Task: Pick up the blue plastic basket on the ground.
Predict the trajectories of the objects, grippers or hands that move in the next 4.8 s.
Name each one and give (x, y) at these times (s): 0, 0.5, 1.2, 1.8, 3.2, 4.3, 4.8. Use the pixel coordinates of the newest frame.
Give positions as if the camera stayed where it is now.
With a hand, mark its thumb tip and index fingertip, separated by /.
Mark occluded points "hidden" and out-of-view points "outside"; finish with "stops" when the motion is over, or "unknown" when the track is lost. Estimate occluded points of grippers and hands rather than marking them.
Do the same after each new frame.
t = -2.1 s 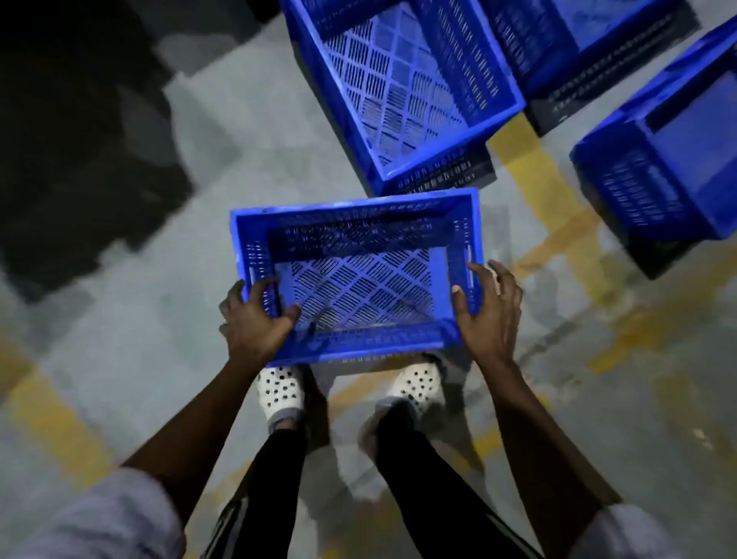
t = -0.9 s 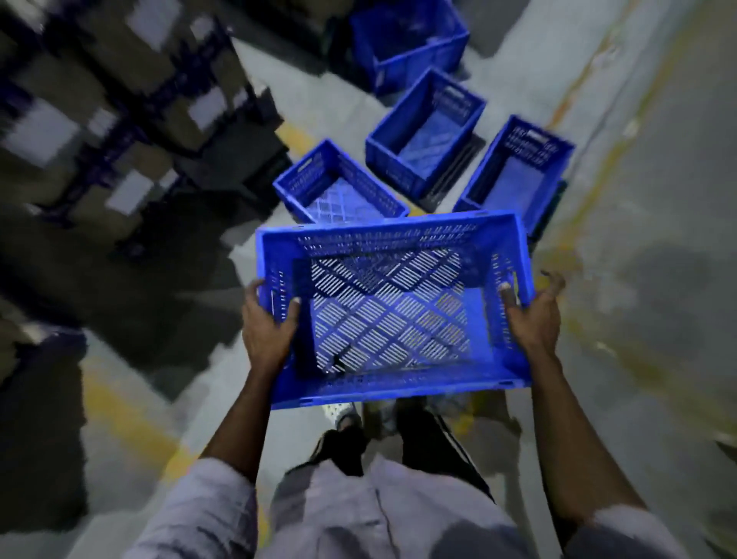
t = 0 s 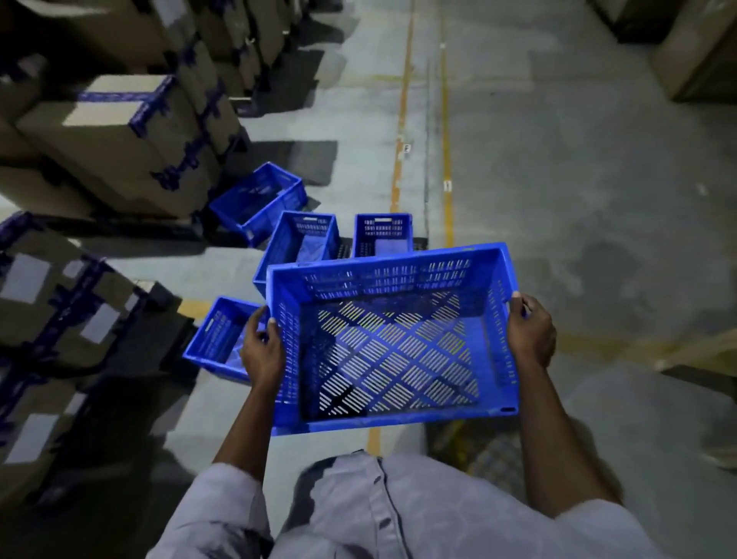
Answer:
blue plastic basket with lattice bottom: (393, 342) (458, 263) (502, 147) (512, 85) outside outside outside
left hand: (269, 317)/(264, 306) (358, 228)/(352, 219) (418, 127)/(414, 123) (437, 79)/(432, 75) outside outside outside
right hand: (520, 291)/(521, 293) (581, 233)/(582, 240) (598, 117)/(598, 126) (583, 53)/(583, 61) outside outside outside

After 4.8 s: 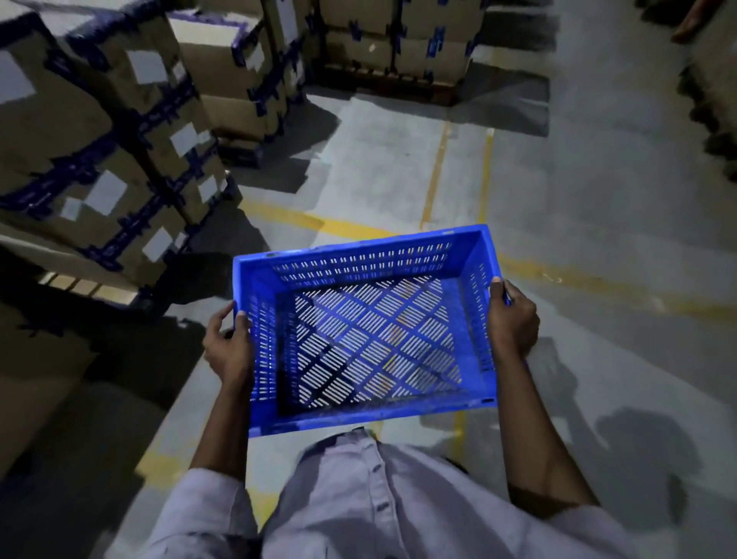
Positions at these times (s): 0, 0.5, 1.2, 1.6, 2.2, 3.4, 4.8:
blue plastic basket with lattice bottom: (368, 332) (361, 228) (352, 133) (349, 109) (346, 101) (350, 190) (345, 202)
left hand: (242, 310)/(232, 301) (270, 193)/(262, 188) (281, 97)/(274, 97) (286, 75)/(278, 74) (307, 82)/(298, 84) (332, 193)/(323, 193) (331, 207)/(322, 206)
right hand: (501, 274)/(505, 274) (457, 161)/(461, 166) (420, 59)/(425, 66) (406, 30)/(410, 38) (372, 11)/(372, 20) (355, 136)/(352, 136) (355, 155)/(347, 149)

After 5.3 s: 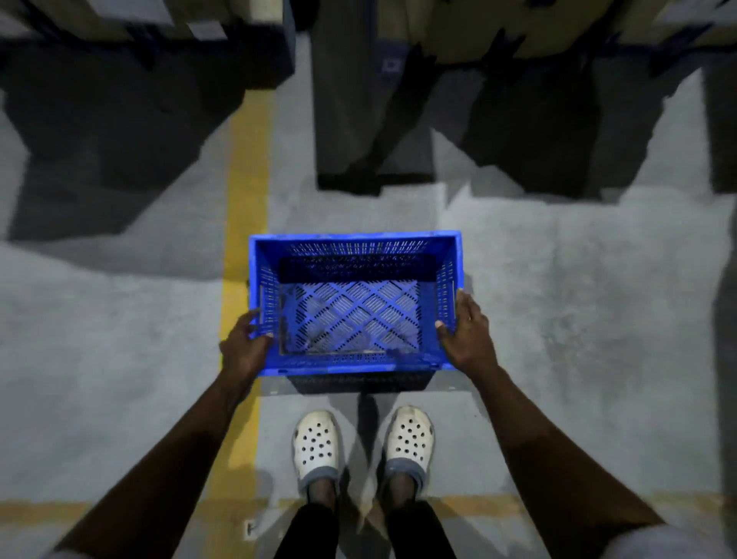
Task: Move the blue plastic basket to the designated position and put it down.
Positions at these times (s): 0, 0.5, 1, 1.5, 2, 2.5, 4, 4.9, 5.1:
blue plastic basket with lattice bottom: (357, 305) (341, 280) (341, 280) (341, 280) (341, 280) hidden hidden hidden hidden
left hand: (271, 339)/(263, 315) outside/(302, 537) outside outside outside outside unknown
right hand: (440, 320)/(463, 296) (493, 480)/(499, 422) outside outside outside unknown

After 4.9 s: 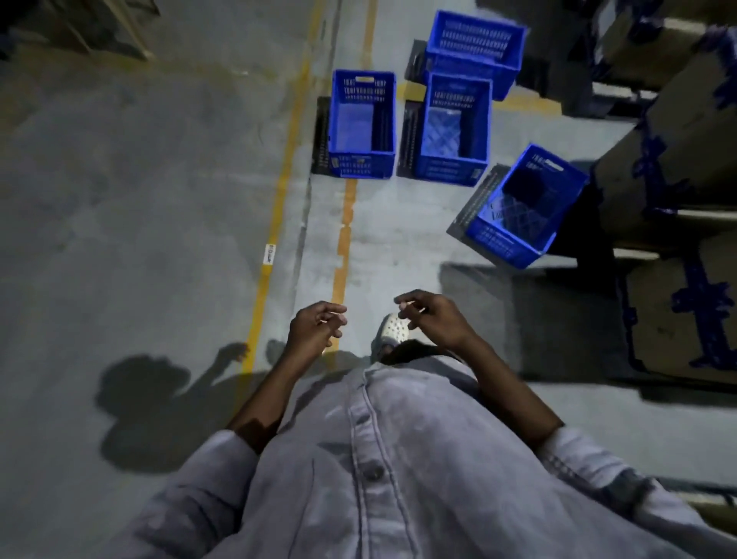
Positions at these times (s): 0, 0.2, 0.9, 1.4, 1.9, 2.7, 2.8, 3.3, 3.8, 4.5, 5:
blue plastic basket with solid bottom: (362, 123) (362, 123) (362, 123) (362, 123) (362, 123) (362, 123) (362, 123) (366, 130) (361, 118) outside outside
left hand: (342, 316)/(345, 310) (323, 248)/(329, 241) (263, 75)/(266, 67) (299, 9)/(304, 5) outside (347, 41)/(350, 43) (351, 64)/(355, 65) (362, 105)/(369, 86) (371, 75)/(364, 80) outside outside
right hand: (404, 305)/(397, 301) (402, 210)/(395, 211) (336, 53)/(333, 59) (353, 17)/(352, 19) (359, 10)/(365, 11) (362, 73)/(370, 80) (367, 102)/(374, 109) (370, 162)/(372, 177) (371, 155)/(374, 168) (342, 18)/(354, 33) (282, 16)/(290, 35)

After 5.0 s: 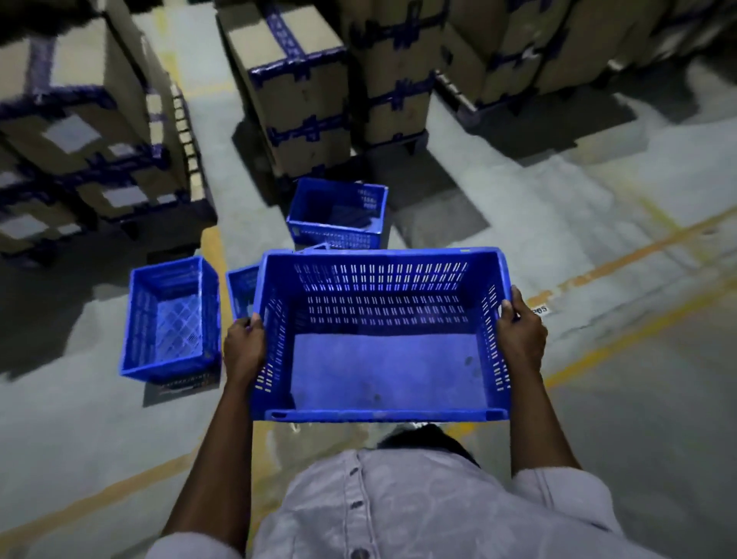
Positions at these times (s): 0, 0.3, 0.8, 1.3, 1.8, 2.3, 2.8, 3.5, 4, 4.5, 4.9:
blue plastic basket with solid bottom: (382, 337) (445, 307) (513, 259) (559, 183) (629, 145) (692, 93) outside outside outside outside outside
left hand: (255, 309)/(261, 327) (329, 251)/(330, 270) (420, 191)/(414, 208) (496, 118)/(487, 133) (573, 90)/(564, 104) (634, 48)/(620, 64) (701, 9)/(686, 24) outside outside outside outside
right hand: (508, 298)/(515, 284) (578, 299)/(589, 290) (647, 285)/(664, 281) (674, 220)/(693, 222) (729, 184)/outside outside outside outside outside outside outside

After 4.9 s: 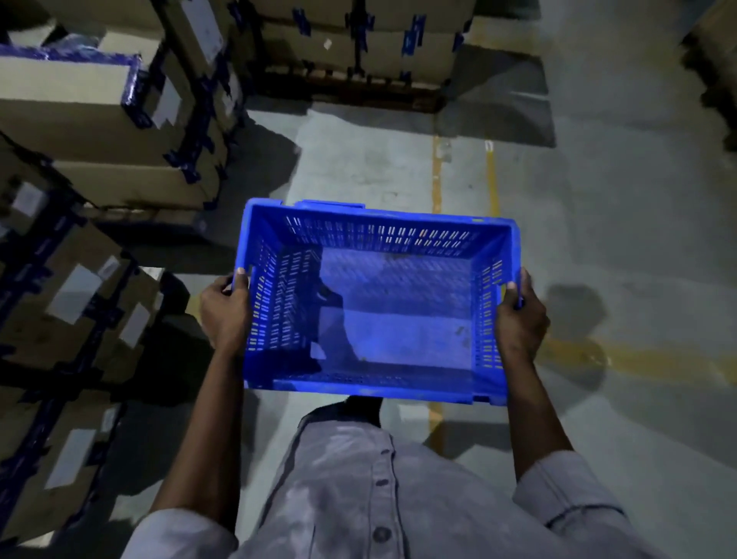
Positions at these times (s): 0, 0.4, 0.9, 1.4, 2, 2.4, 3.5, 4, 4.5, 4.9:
blue plastic basket with solid bottom: (378, 302) (363, 206) (367, 163) (362, 147) (356, 125) (363, 144) (334, 228) (326, 228) stops
left hand: (237, 267)/(240, 276) (239, 199)/(240, 215) (266, 209)/(272, 228) (303, 216)/(306, 237) (329, 185)/(333, 203) (340, 205)/(342, 221) (329, 279)/(342, 280) (307, 279)/(317, 284) (314, 282)/(322, 284) (303, 275)/(313, 278)
right hand: (514, 283)/(525, 268) (472, 163)/(480, 151) (417, 94)/(414, 84) (374, 71)/(366, 64) (344, 63)/(334, 60) (354, 86)/(346, 85) (322, 180)/(315, 177) (324, 179)/(318, 176) (315, 181)/(308, 178) (324, 178)/(319, 174)

